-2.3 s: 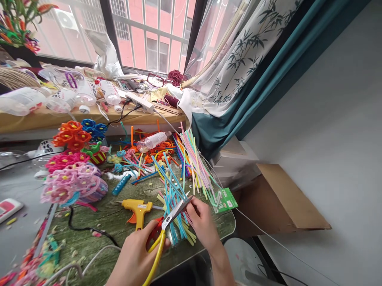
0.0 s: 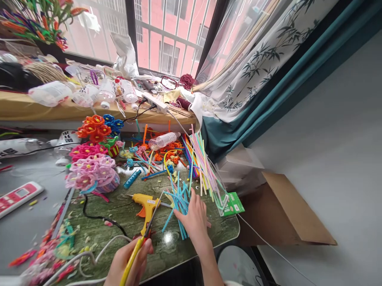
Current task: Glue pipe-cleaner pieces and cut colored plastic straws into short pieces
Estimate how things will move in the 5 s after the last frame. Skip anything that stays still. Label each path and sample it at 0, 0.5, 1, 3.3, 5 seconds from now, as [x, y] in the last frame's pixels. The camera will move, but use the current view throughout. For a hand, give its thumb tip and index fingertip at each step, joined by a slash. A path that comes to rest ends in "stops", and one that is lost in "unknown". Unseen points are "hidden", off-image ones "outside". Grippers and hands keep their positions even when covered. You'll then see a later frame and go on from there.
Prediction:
red and yellow handled scissors: [143, 235] [140, 238] [137, 241] [187, 225] [187, 225]
bunch of short pastel pipe cleaners: [183, 207] [179, 212] [189, 213] hidden [264, 218]
right hand: [178, 209]/[191, 189] [178, 213]/[185, 201] [189, 210]/[188, 208] unknown

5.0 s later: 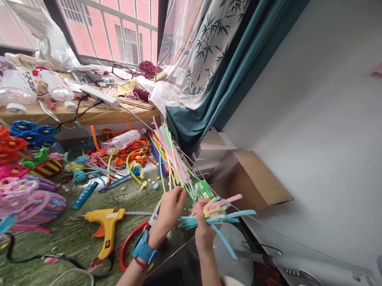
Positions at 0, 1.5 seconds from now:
bunch of short pastel pipe cleaners: [212, 214] [236, 212]
left hand: [185, 191]/[185, 199] [195, 244]/[195, 248]
right hand: [200, 205]/[201, 207] [224, 199]/[226, 196]

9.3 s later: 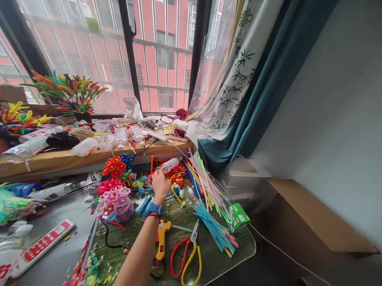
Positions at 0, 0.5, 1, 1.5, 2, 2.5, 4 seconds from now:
red and yellow handled scissors: [190, 251] [190, 251] [190, 251] [190, 251] [190, 251] [189, 257] [166, 254]
clear plastic bottle with red-lettered label: [168, 167] [170, 165] [168, 188] [181, 223] [214, 230] [207, 229] [198, 228]
left hand: [170, 174]/[165, 169] [170, 169]/[166, 165] [171, 201]/[170, 203] [188, 243]/[202, 236] [189, 273]/[194, 280] [181, 272]/[185, 270] [176, 270]/[173, 247]

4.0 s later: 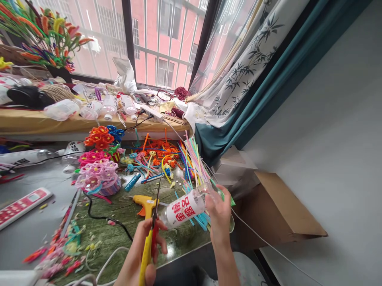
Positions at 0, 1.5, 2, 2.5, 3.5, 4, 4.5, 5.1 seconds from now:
red and yellow handled scissors: [152, 232] [143, 222] [143, 226] [142, 232] hidden hidden hidden [142, 250]
clear plastic bottle with red-lettered label: [186, 208] [185, 192] [184, 196] [180, 203] [178, 214] [178, 217] stops
left hand: [161, 248]/[159, 225] [149, 228]/[143, 232] [150, 232]/[144, 238] [150, 238]/[138, 250] unknown
right hand: [207, 196]/[217, 188] [179, 205]/[190, 187] [183, 206]/[192, 191] [181, 215]/[185, 201] [183, 230]/[188, 210] [184, 233]/[187, 211] [184, 235]/[184, 212] [185, 235]/[184, 213]

